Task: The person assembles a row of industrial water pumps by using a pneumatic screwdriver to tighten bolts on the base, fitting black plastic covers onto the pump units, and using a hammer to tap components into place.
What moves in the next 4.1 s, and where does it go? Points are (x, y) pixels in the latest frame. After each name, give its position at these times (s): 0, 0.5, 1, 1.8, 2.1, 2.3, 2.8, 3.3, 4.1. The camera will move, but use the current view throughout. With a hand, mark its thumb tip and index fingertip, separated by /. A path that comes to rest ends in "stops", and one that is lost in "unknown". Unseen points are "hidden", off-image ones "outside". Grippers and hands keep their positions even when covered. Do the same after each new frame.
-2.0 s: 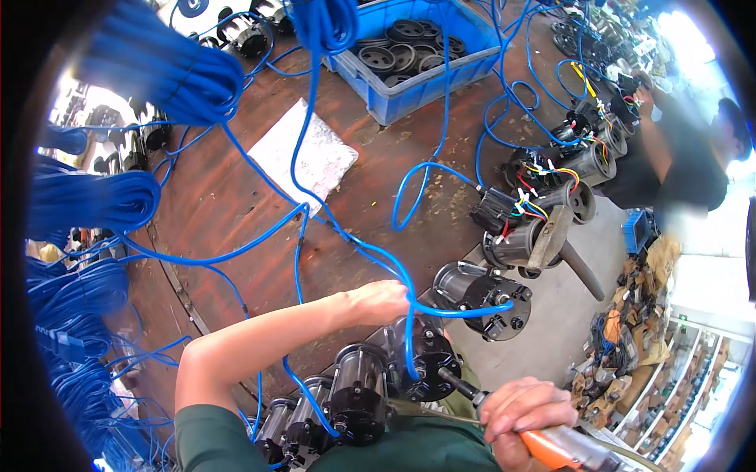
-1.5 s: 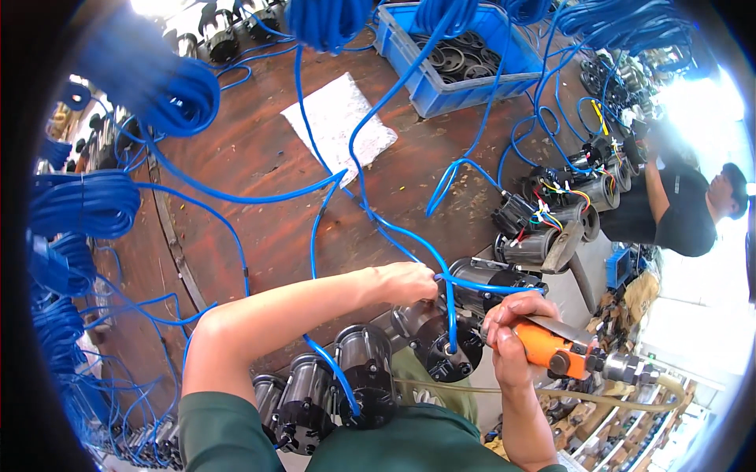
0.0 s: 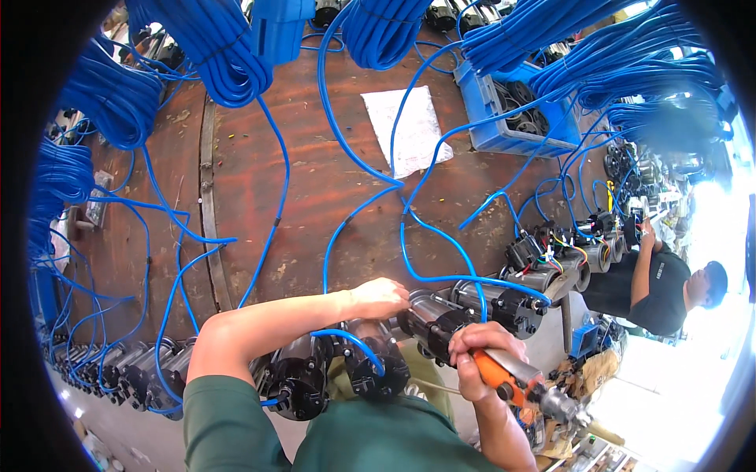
orange pneumatic screwdriver: (508, 378) (500, 354) (499, 357) (538, 381) (521, 359) (510, 360) (496, 349) (622, 435) (584, 372)
black and steel water pump: (437, 324) (425, 323) (425, 323) (444, 325) (441, 324) (436, 325) (430, 321) (430, 321) (445, 285)
left hand: (395, 314)/(404, 308) (392, 314)/(395, 308) (399, 315)/(401, 309) (404, 313)/(403, 308) (403, 312)/(402, 308) (405, 311)/(402, 307) (376, 278)/(372, 273) (444, 388)/(439, 389) (444, 314)/(449, 313)
right hand: (459, 353)/(470, 336) (452, 339)/(453, 319) (454, 341)/(454, 320) (494, 362)/(509, 336) (480, 350)/(493, 317) (465, 342)/(472, 322) (453, 334)/(456, 320) (591, 437)/(622, 404) (558, 369)/(570, 340)

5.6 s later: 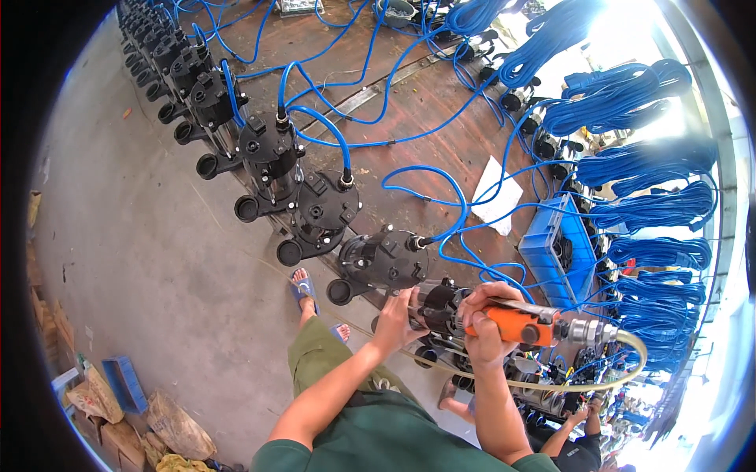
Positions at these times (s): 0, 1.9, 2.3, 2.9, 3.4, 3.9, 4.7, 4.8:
orange pneumatic screwdriver: (514, 324) (522, 341) (506, 348) (523, 359) (515, 354) (550, 436) (548, 367) (546, 362)
black and steel water pump: (486, 338) (486, 338) (486, 338) (454, 333) (493, 370) (447, 339) (447, 345) (444, 345)
left hand: (426, 327)/(414, 285) (404, 318)/(380, 295) (421, 354)/(418, 332) (424, 333)/(425, 328) (463, 336)/(469, 332) (467, 310)/(469, 312) (455, 327)/(453, 325) (454, 326)/(452, 325)
right hand: (472, 316)/(482, 286) (498, 330)/(511, 314) (485, 339)/(498, 312) (497, 349)/(510, 335) (500, 355)/(516, 335) (533, 412)/(551, 403) (537, 341)/(545, 336) (535, 338)/(543, 331)

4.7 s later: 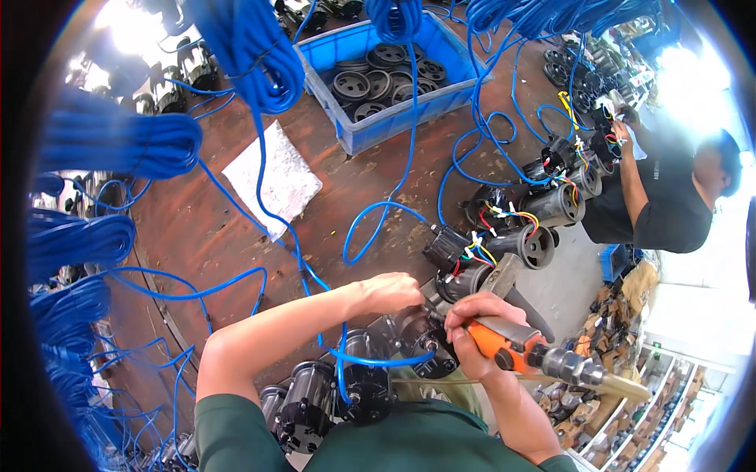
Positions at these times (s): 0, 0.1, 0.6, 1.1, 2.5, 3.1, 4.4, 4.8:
orange pneumatic screwdriver: (502, 345) (492, 344) (512, 338) (461, 397) (562, 352) (536, 341) (464, 376) (439, 343)
black and steel water pump: (423, 340) (422, 341) (431, 332) (415, 322) (429, 291) (425, 296) (418, 331) (429, 323)
left hand: (411, 311)/(410, 306) (409, 309)/(409, 305) (382, 325)/(388, 317) (386, 328)/(385, 323) (436, 307)/(437, 304) (438, 306)/(439, 305) (447, 321)/(388, 314) (447, 319)/(390, 312)
right hand: (456, 328)/(459, 309) (449, 328)/(450, 305) (463, 329)/(472, 297) (407, 378)/(402, 370) (523, 372)/(518, 348) (499, 360)/(492, 340) (427, 393)/(403, 384) (397, 363)/(383, 355)

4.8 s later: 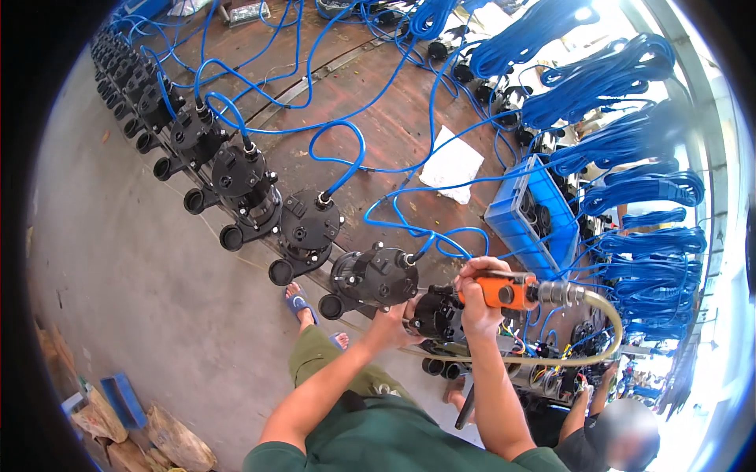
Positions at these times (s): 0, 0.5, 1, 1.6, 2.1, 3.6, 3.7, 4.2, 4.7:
orange pneumatic screwdriver: (506, 291) (569, 327) (539, 309) (584, 392) (567, 359) (497, 265) stops
black and steel water pump: (435, 315) (391, 296) (364, 280) (366, 264) (372, 282) (391, 296) (398, 301) (399, 303) (370, 294)
left hand: (421, 338)/(415, 285) (408, 325)/(403, 282) (401, 324)/(399, 299) (388, 291)/(393, 285) (394, 293)/(403, 285) (388, 311)/(400, 274) (396, 313)/(408, 277) (398, 310)/(404, 282) (381, 333)/(381, 300)
right hand: (467, 278)/(476, 262) (529, 299)/(548, 286) (501, 295)/(513, 279) (555, 365)/(572, 350) (534, 332)/(551, 321) (449, 318)/(437, 297) (445, 319)/(437, 299) (446, 317)/(435, 302) (469, 384)/(483, 382)

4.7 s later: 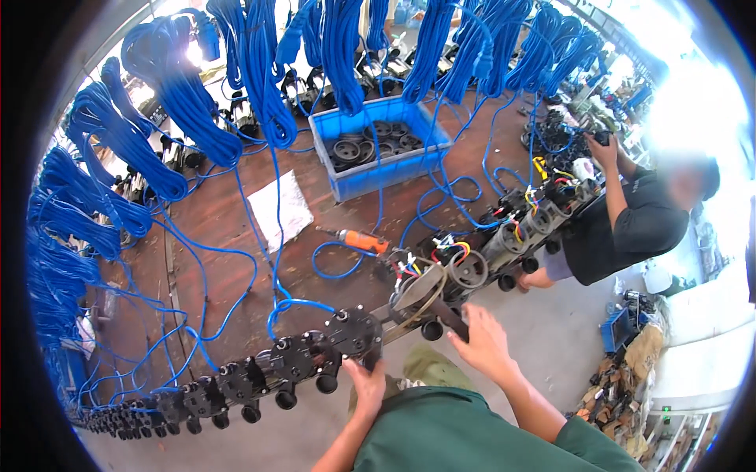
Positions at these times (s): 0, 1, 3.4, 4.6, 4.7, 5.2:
hammer with dark handle: (438, 307) (468, 297) hidden (479, 194) stops
black pump cover with blue cable: (391, 267) (391, 267) (391, 267) (392, 255) (393, 251) (419, 256)
left hand: (373, 359)/(346, 344) (304, 253)/(295, 265) unknown
right hand: (450, 332)/(461, 316) (491, 303)/(492, 289) (404, 229)/(398, 215) (378, 253)/(385, 249) (381, 244)/(384, 242) (407, 229)/(398, 228)

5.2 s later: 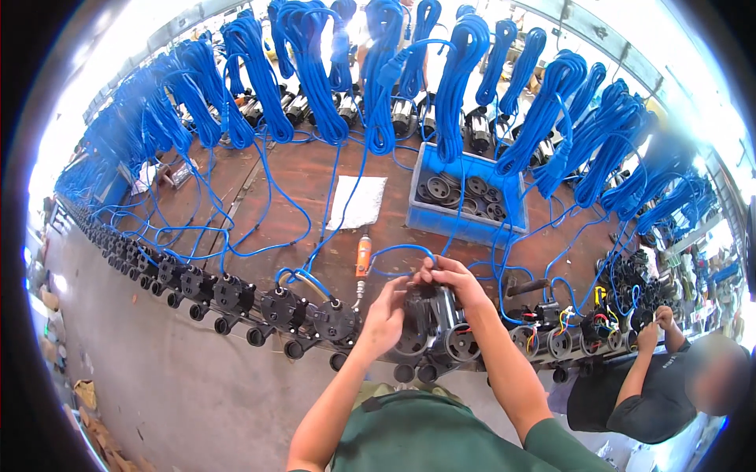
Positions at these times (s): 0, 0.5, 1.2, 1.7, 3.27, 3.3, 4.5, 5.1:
hammer with dark handle: (523, 288) (523, 288) (523, 288) (523, 288) (523, 288) (523, 288) (516, 286) (526, 328)
black pump cover with blue cable: (430, 302) (442, 311) (433, 299) (431, 319) (391, 333) (392, 333) (405, 344) (411, 344)
left hand: (399, 307)/(404, 278) (400, 250)/(385, 240) (438, 334)/(433, 304) (416, 344)/(404, 303) (402, 335)/(395, 312) (403, 337)/(394, 312) (413, 342)/(403, 317) (414, 338)/(404, 314)
right hand: (433, 274)/(427, 269) (457, 302)/(459, 300) (448, 274)/(444, 266) (446, 284)/(442, 285) (397, 327)/(389, 313) (397, 327)/(390, 313) (526, 295)/(527, 293) (519, 338)/(529, 334)

